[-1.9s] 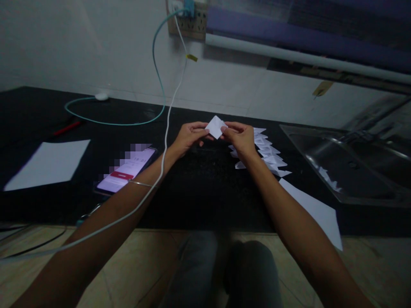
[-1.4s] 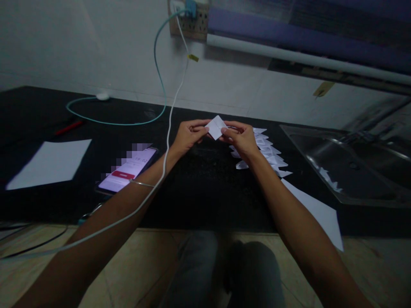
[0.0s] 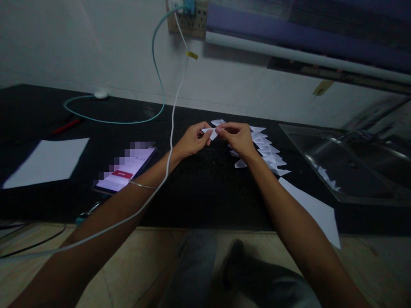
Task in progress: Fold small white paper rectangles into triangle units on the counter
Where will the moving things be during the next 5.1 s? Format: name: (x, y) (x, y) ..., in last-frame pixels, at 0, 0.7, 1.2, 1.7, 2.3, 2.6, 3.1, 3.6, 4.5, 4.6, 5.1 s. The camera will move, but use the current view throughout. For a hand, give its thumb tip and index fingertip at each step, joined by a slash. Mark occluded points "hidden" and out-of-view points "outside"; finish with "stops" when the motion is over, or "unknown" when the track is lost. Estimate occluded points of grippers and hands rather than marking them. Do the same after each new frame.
left hand: (215, 131)/(212, 136) (217, 126)/(209, 142) (215, 126)/(208, 144) (215, 130)/(210, 141) (216, 131)/(213, 141) (214, 136)/(210, 132) (210, 135)/(212, 130) (216, 126)/(217, 140) (224, 146)/(216, 159) stops

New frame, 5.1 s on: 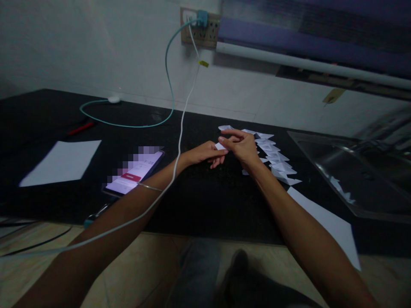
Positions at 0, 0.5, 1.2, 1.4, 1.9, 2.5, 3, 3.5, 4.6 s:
small folded white paper piece: (220, 146) (217, 141) (220, 137) (221, 137) (222, 137) (219, 138) (220, 138) (220, 137) (217, 143)
left hand: (232, 153)/(221, 165) (220, 129)/(216, 153) unknown
right hand: (218, 139)/(220, 135) (221, 141)/(219, 135) (222, 139)/(222, 135) (224, 137)/(222, 134) (226, 136)/(223, 133) (223, 138)/(219, 138) (224, 138)/(221, 137) (224, 138)/(221, 137) (214, 148)/(217, 137)

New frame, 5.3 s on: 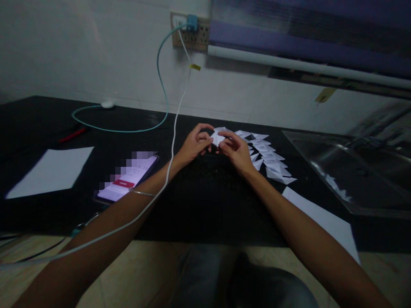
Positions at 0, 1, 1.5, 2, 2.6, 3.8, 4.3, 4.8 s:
small folded white paper piece: (217, 139) (215, 146) (215, 147) (217, 137) (215, 139) (220, 144) (215, 150) (218, 149)
left hand: (215, 141)/(214, 132) (217, 142)/(212, 142) (218, 139)/(214, 152) (211, 130)/(213, 139) (221, 139)/(217, 143) (214, 130)/(216, 151) (215, 146)/(217, 150) (216, 146)/(218, 151)
right hand: (218, 144)/(218, 135) (216, 144)/(219, 138) (217, 142)/(217, 146) (227, 134)/(228, 136) (224, 137)/(227, 137) (222, 143)/(224, 141) (220, 151)/(217, 147) (224, 151)/(220, 152)

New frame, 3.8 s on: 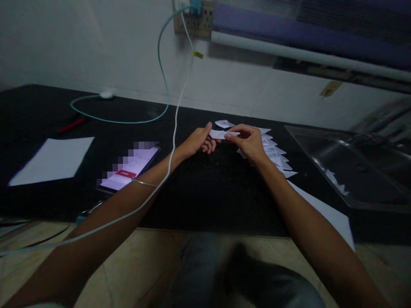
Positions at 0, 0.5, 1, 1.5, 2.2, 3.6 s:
small folded white paper piece: (222, 135) (217, 142) (220, 142) (228, 133) (228, 123) (236, 128)
white paper sheet: (326, 216) (326, 216) (326, 216) (326, 216) (326, 216) (305, 211)
left hand: (217, 122)/(218, 144) (216, 139)/(218, 143) (218, 138)/(220, 144) (217, 139)/(216, 140) (217, 144)/(217, 146) (218, 149)/(220, 152)
right hand: (224, 135)/(226, 133) (222, 144)/(219, 139) (226, 144)/(222, 145) (233, 132)/(230, 133) (230, 128)/(228, 125) (327, 237)/(310, 225)

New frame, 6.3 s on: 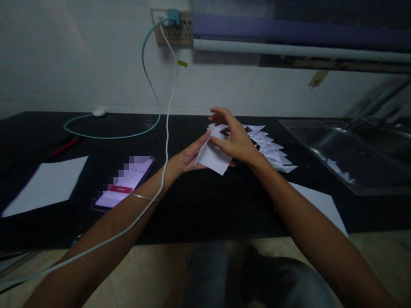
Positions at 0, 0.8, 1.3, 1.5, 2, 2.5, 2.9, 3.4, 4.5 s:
white paper sheet: (215, 152) (207, 137) (208, 135) (207, 135) (207, 135) (207, 135) (213, 130) (209, 123) (212, 121)
left hand: (216, 131)/(225, 139) (205, 122)/(212, 126) (211, 130)/(210, 127) (208, 128)/(209, 129) (208, 127)/(208, 130) (209, 127)/(209, 129) (215, 135)/(213, 142) (211, 132)/(207, 139) (213, 134)/(210, 145)
right hand: (207, 136)/(207, 113) (208, 136)/(209, 136) (209, 132)/(212, 138) (209, 133)/(210, 138) (211, 133)/(214, 142) (211, 132)/(215, 142) (218, 128)/(221, 137) (213, 134)/(218, 141) (217, 132)/(223, 141)

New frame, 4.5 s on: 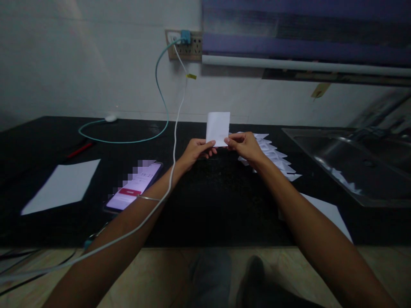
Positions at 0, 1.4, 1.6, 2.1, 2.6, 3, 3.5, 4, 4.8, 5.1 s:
white paper sheet: (218, 129) (216, 133) (214, 136) (211, 140) (209, 144) (212, 140) (208, 139) (212, 139) (221, 135) (219, 136)
left hand: (218, 141)/(215, 152) (213, 135)/(212, 149) (210, 132)/(210, 149) (205, 129)/(211, 141) (201, 128)/(205, 141) (205, 129)/(213, 138) (203, 132)/(200, 145) (211, 136)/(215, 136) (212, 132)/(219, 140) (215, 136)/(215, 145)
right hand: (222, 140)/(228, 148) (222, 144)/(228, 150) (221, 146)/(226, 151) (220, 150)/(227, 156) (219, 154)/(223, 159) (220, 150)/(224, 154) (221, 144)/(217, 137) (218, 145)/(217, 145) (223, 136)/(225, 136) (222, 136)/(225, 135)

